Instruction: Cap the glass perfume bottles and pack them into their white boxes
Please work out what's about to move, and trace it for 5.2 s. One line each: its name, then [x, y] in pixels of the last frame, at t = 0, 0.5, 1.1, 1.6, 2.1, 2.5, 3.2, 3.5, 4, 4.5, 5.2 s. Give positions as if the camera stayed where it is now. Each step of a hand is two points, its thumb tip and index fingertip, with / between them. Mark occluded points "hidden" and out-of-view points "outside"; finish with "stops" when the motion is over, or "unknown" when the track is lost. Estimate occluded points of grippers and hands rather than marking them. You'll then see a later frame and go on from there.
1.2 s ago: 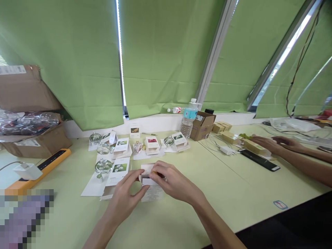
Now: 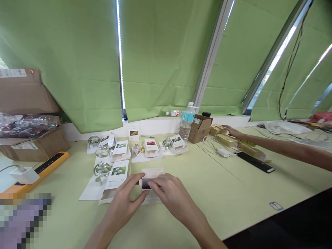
left hand: [144, 191]/[146, 175] [142, 191]/[141, 179] [143, 188]/[146, 182] [145, 181]/[145, 175] [143, 183]/[146, 177] [143, 184]/[147, 178] [145, 186]/[149, 181] [145, 186]/[149, 182] [144, 186]/[149, 184] [144, 187]/[149, 182] [143, 190]/[149, 183]
right hand: [152, 182]/[150, 192] [160, 192]/[155, 187] [165, 183]/[165, 171] [162, 179]/[160, 167] [161, 184]/[157, 176] [161, 182]/[156, 177] [162, 183]/[157, 178] [162, 184]/[157, 178] [163, 184]/[156, 179] [163, 184]/[156, 178] [163, 188]/[157, 179]

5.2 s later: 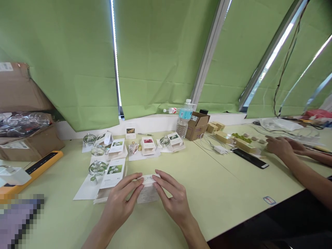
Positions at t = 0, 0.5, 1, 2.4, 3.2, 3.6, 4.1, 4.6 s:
left hand: [139, 188]/[145, 181] [139, 190]/[146, 183] [138, 188]/[144, 181] [137, 189]/[143, 186] [143, 189]/[140, 178] [142, 186]/[145, 181] [142, 190]/[140, 173] [143, 191]/[143, 177]
right hand: [159, 186]/[153, 177] [160, 188]/[152, 178] [165, 185]/[161, 178] [165, 186]/[158, 181] [161, 188]/[160, 175] [156, 191]/[156, 174] [146, 203]/[146, 182] [154, 192]/[157, 173]

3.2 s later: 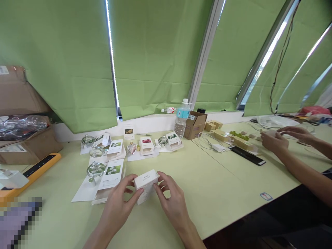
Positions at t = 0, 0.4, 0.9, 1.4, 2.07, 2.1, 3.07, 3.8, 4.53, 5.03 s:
white box with red flower picture: [146, 187] [145, 187] [146, 187] [147, 186] [150, 184] [150, 184] [147, 154] [132, 130] [128, 135] [128, 133]
left hand: [141, 189]/[138, 178] [139, 186]/[143, 181] [140, 190]/[138, 173] [140, 190]/[140, 176] [141, 187]/[140, 178] [141, 187]/[140, 178] [140, 191]/[144, 193] [144, 204]/[146, 204] unknown
right hand: [158, 187]/[157, 175] [153, 190]/[154, 174] [144, 202]/[144, 182] [152, 191]/[155, 173] [158, 186]/[159, 169] [158, 185]/[159, 168] [156, 152]/[155, 147] [135, 128]/[136, 126] [131, 133]/[132, 131] [131, 133]/[132, 131]

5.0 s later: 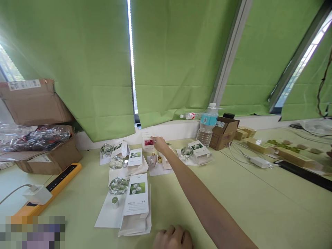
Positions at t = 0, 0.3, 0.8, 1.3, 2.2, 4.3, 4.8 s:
white box with green flower picture: [136, 199] [136, 199] [136, 199] [136, 199] [135, 208] [149, 214] [149, 214]
round greenish glass perfume bottle: [118, 187] [118, 187] [118, 187] [118, 187] [118, 187] [104, 190] [99, 192]
small clear greenish bottle cap: [115, 201] [115, 201] [115, 201] [115, 201] [113, 202] [94, 207] [94, 207]
right hand: [151, 143]/[152, 140] [153, 145]/[153, 141] [160, 149]/[154, 145] [151, 194]/[151, 185] [140, 219]/[135, 197] [143, 235]/[134, 223] [153, 241]/[146, 231]

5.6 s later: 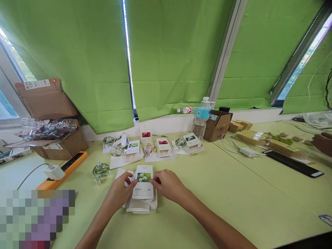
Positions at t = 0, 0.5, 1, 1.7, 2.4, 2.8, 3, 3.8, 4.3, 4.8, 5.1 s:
white box with green flower picture: [144, 185] [145, 186] [146, 186] [154, 168] [162, 168] [154, 170] [153, 169] [151, 170] [152, 167] [153, 169] [150, 166]
flat white cardboard liner: [123, 181] [126, 184] [136, 191] stops
left hand: [137, 179]/[135, 178] [138, 184]/[136, 183] [140, 184]/[137, 182] [136, 181]/[136, 182] [139, 180]/[138, 175] [145, 173]/[142, 167] [151, 169]/[148, 164] [148, 168]/[153, 164] [150, 169]/[152, 165] [150, 170]/[154, 166] [148, 168]/[150, 163]
right hand: [152, 180]/[158, 189] [152, 184]/[162, 192] [149, 188]/[161, 192] [158, 168]/[161, 176] [166, 167]/[171, 175] [158, 169]/[158, 177] [158, 169]/[157, 175] [160, 167]/[163, 176] [160, 164]/[163, 173] [159, 166]/[163, 177] [159, 166]/[163, 177]

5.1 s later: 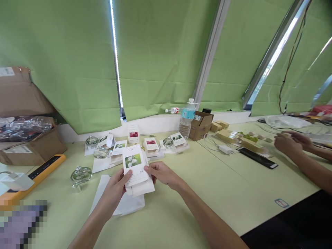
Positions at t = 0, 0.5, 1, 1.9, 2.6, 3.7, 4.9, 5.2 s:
white box with green flower picture: [135, 168] [135, 168] [127, 163] [125, 164] [126, 164] [128, 168] [136, 178] [154, 164]
left hand: [133, 170]/[136, 164] [134, 172]/[136, 167] [128, 168]/[124, 160] [126, 168]/[124, 161] [126, 168]/[126, 160] [126, 166]/[129, 162] [133, 170]/[133, 166] [115, 162]/[118, 164]
right hand: [145, 167]/[149, 178] [144, 168]/[150, 177] [137, 177]/[139, 164] [144, 176]/[142, 178] [141, 181]/[138, 173] [144, 175]/[136, 178] [142, 174]/[138, 163] [157, 157]/[156, 153]

